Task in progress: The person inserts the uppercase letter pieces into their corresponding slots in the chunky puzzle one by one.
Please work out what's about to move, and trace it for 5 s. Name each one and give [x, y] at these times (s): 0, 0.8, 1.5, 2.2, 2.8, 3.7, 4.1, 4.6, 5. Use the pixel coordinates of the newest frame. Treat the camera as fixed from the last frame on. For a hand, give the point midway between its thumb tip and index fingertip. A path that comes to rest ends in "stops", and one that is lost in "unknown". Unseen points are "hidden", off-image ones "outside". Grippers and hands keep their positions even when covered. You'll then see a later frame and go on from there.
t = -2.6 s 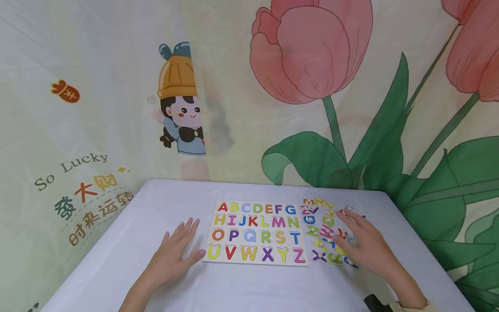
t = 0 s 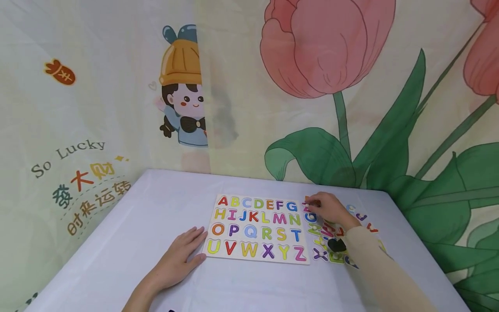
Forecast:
pink letter Z piece: [307, 207] [304, 207] [306, 207] [306, 207] [307, 206] [304, 239] [299, 252] stops
right hand: [305, 206] [305, 206] [306, 204] [305, 207] [306, 208] [303, 243] [297, 255] stops

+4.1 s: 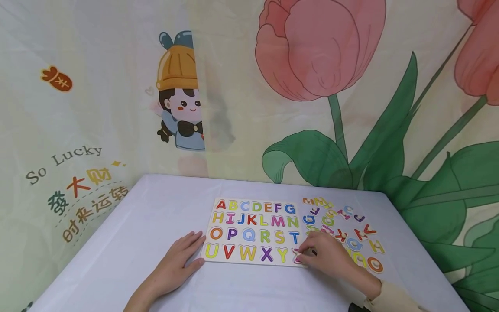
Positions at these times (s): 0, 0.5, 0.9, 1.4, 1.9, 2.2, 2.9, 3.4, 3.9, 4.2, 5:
orange letter E piece: [307, 201] [307, 201] [307, 201] [307, 201] [306, 200] [306, 200] [303, 201] [281, 202] [269, 206] stops
right hand: [296, 258] [293, 258] [292, 257] [305, 214] [307, 201] [308, 201] [305, 201] [281, 202] [267, 206] stops

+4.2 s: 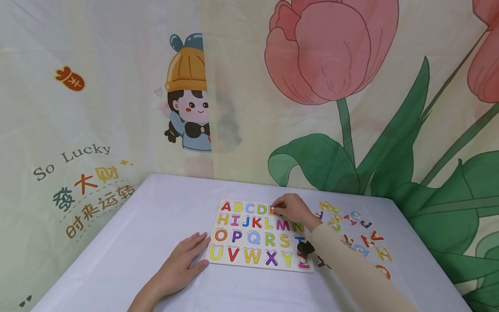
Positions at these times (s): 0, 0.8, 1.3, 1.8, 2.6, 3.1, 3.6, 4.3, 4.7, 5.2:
blue letter G piece: [314, 224] [314, 224] [314, 224] [314, 224] [314, 224] [314, 224] [314, 223] [296, 213] stops
right hand: [270, 210] [270, 211] [289, 201] [323, 201] [316, 219] [313, 227] [313, 226] [297, 214] [293, 212] [292, 212]

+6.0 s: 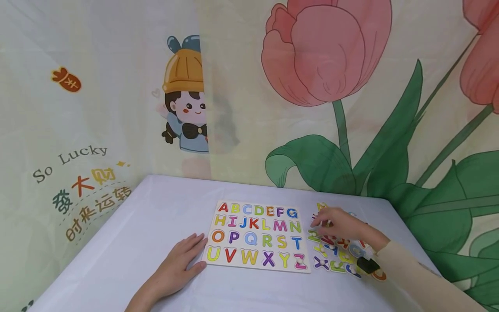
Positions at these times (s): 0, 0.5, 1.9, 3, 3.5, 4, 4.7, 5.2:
green letter N piece: [314, 236] [313, 235] [309, 226] [307, 225] [294, 226] stops
right hand: [312, 231] [313, 237] [308, 228] [308, 226] [295, 226] [293, 228] [302, 233] [322, 252]

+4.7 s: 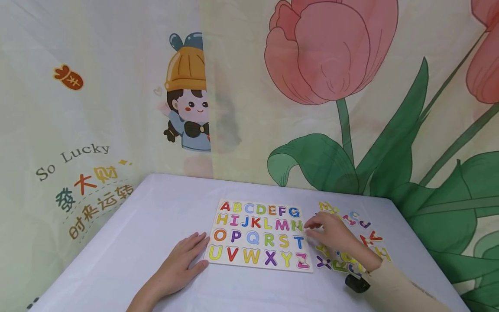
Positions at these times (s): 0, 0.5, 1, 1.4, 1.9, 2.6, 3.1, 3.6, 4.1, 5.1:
yellow letter Y piece: [321, 248] [321, 248] [321, 247] [319, 247] [309, 256] [288, 258] stops
right hand: [304, 232] [325, 252] [321, 253] [322, 251] [307, 256] [290, 261] [283, 258] [283, 259] [283, 259] [294, 251]

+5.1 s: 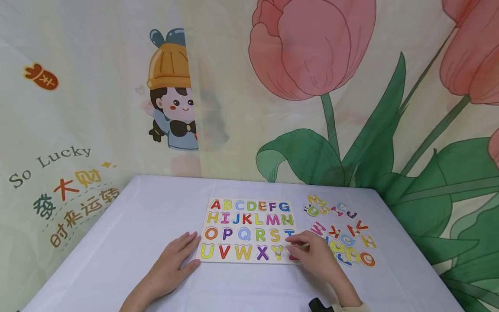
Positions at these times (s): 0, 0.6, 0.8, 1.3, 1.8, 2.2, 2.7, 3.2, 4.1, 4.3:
purple letter X piece: [312, 254] [312, 254] [312, 254] [310, 253] [310, 253] [310, 254] [309, 253] [291, 251] [261, 251] [261, 252]
right hand: [285, 245] [313, 252] [312, 254] [310, 252] [308, 254] [311, 252] [309, 253] [289, 251] [257, 253] [258, 253]

